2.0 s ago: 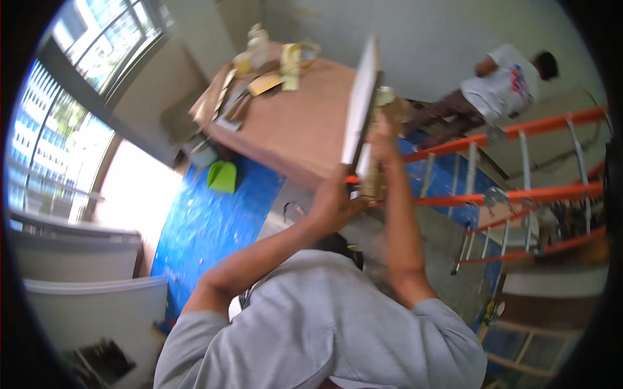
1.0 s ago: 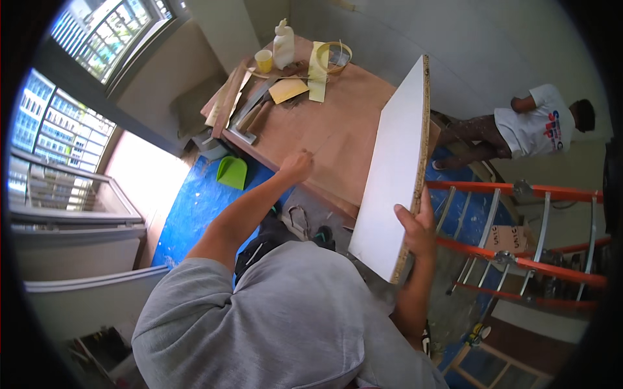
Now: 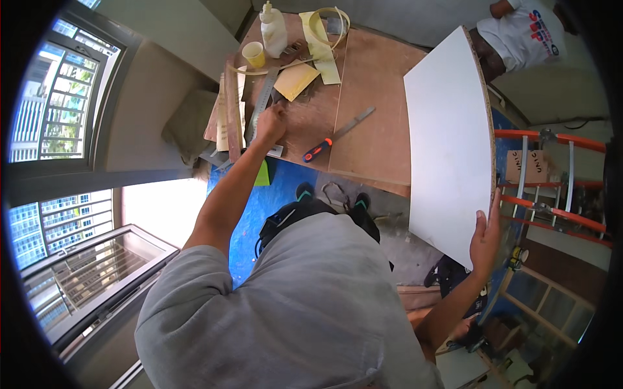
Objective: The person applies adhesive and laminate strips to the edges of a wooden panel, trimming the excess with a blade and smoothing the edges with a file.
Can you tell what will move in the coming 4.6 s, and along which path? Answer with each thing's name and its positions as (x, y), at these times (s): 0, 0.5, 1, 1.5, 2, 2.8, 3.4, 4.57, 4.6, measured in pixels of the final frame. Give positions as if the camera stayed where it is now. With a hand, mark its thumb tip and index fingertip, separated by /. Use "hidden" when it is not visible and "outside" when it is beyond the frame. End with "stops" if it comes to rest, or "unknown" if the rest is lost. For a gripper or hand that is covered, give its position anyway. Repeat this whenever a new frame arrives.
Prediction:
white laminated particleboard panel: (450, 146) (455, 144) (463, 146) (462, 139) (463, 143) stops
silver utility knife: hidden (301, 91) (295, 90) (319, 136) (404, 39) (427, 13) (432, 14) (437, 32) (438, 34)
left hand: (284, 113)/(283, 114) (306, 98)/(298, 101) (291, 97)/(292, 97) (311, 151)/(320, 132) (404, 38)/(404, 45) (422, 10)/(420, 13) (438, 14)/(422, 15) (437, 27)/(422, 27) (438, 31)/(423, 31)
right hand: (483, 212)/(499, 188) (479, 214)/(496, 192) (478, 213)/(499, 191) (469, 215)/(492, 192) (459, 220)/(481, 179) (462, 217)/(479, 173) stops

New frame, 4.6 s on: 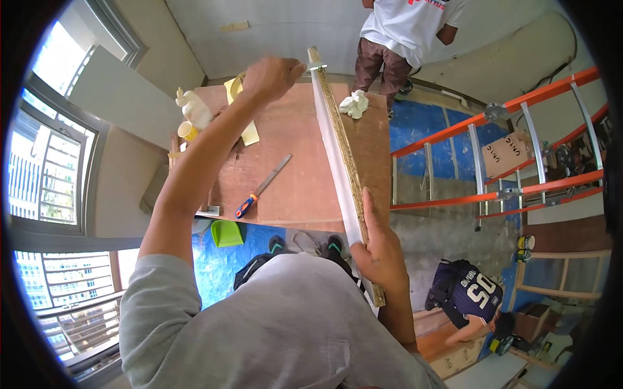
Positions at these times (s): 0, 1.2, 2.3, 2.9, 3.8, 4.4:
silver utility knife: (308, 67) (297, 72) (307, 66) (315, 92) (317, 85) (317, 106)
left hand: (302, 65)/(295, 71) (289, 70)/(281, 79) (304, 66)/(294, 75) (308, 92)/(296, 101) (313, 87)/(297, 95) (313, 112)/(304, 111)

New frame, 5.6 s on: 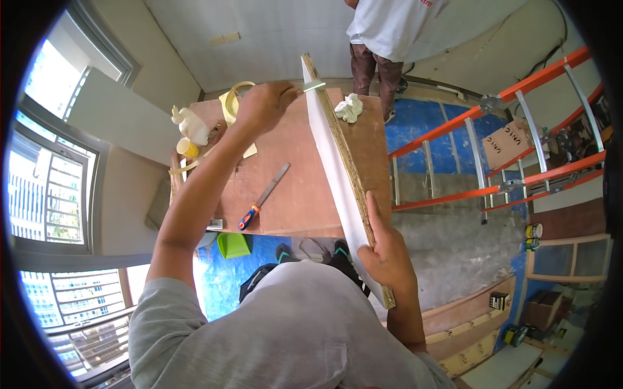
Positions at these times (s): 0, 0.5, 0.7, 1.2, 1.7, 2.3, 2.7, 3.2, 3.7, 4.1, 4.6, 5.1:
silver utility knife: (303, 88) (295, 73) (300, 75) (253, 55) (249, 54) (256, 51) (290, 62) (290, 41) (289, 35) (269, 33) (294, 43) (293, 40)
left hand: (294, 88)/(285, 89) (276, 84)/(292, 70) (277, 85)/(298, 70) (253, 66)/(267, 53) (244, 62)/(257, 49) (251, 62)/(265, 50) (269, 70)/(286, 59) (305, 59)/(298, 58) (299, 47)/(291, 52) (286, 40)/(280, 48) (302, 54)/(295, 57) (297, 55)/(292, 57)

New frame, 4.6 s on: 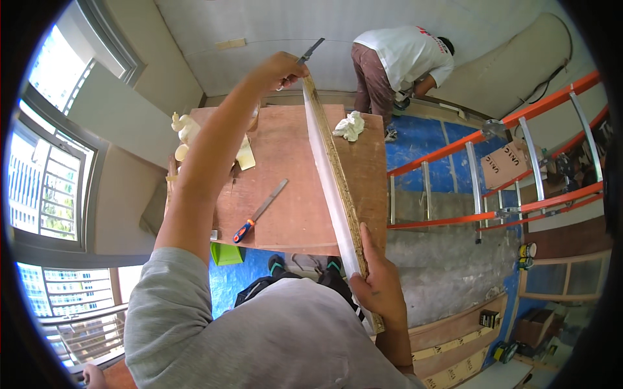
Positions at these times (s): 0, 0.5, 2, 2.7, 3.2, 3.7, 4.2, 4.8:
white laminated particleboard panel: (335, 193) (334, 192) (338, 192) (338, 196) (339, 209) (342, 216) (349, 220) (348, 223)
silver utility knife: (304, 58) (302, 55) (295, 78) (288, 54) (308, 94) (309, 103) (310, 141) (307, 145)
left hand: (310, 71)/(303, 73) (306, 71)/(300, 72) (281, 79)/(282, 78) (296, 63)/(290, 72) (297, 102)/(292, 96) (309, 113)/(299, 109) (310, 149)/(298, 143) (308, 157)/(295, 152)
right hand: (361, 276)/(369, 225) (360, 276)/(367, 225) (361, 274)/(368, 225) (361, 275)/(368, 221) (369, 304)/(390, 276) (374, 295)/(390, 285) (370, 293)/(387, 283) (365, 294)/(383, 282)

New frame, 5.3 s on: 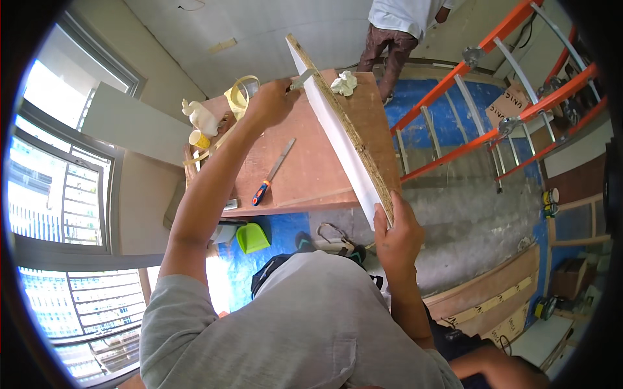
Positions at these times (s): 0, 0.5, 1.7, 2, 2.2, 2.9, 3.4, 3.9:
silver utility knife: (297, 83) (296, 78) (297, 90) (309, 106) (293, 84) (312, 111) (316, 111) (311, 106)
left hand: (299, 90)/(287, 95) (300, 87)/(289, 90) (299, 100)/(288, 104) (309, 116)/(301, 113) (298, 94)/(289, 94) (309, 118)/(301, 114) (315, 124)/(305, 123) (312, 117)/(304, 110)

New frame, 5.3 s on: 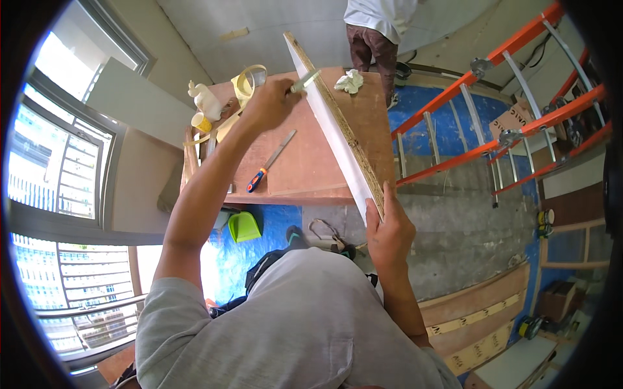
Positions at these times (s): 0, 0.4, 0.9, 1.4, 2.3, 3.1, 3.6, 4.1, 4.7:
white laminated particleboard panel: (338, 126) (339, 130) (337, 129) (340, 129) (343, 137) (339, 139) (344, 142) (350, 141) (351, 145)
silver utility knife: (300, 85) (323, 123) (324, 122) (339, 148) (322, 143) (361, 220) (356, 216) (349, 195) (367, 224)
left hand: (302, 94)/(290, 98) (316, 129)/(305, 127) (319, 137)/(309, 128) (331, 167)/(320, 160) (321, 159)/(311, 153) (351, 229)/(344, 217) (350, 233)/(345, 217) (348, 213)/(337, 201) (361, 243)/(355, 225)
right hand: (369, 202)/(388, 183) (371, 200)/(390, 182) (365, 201)/(393, 176) (370, 203)/(400, 171) (368, 207)/(392, 186) (360, 213)/(374, 189) (360, 213)/(375, 187) (365, 208)/(377, 185) (365, 207)/(379, 185)

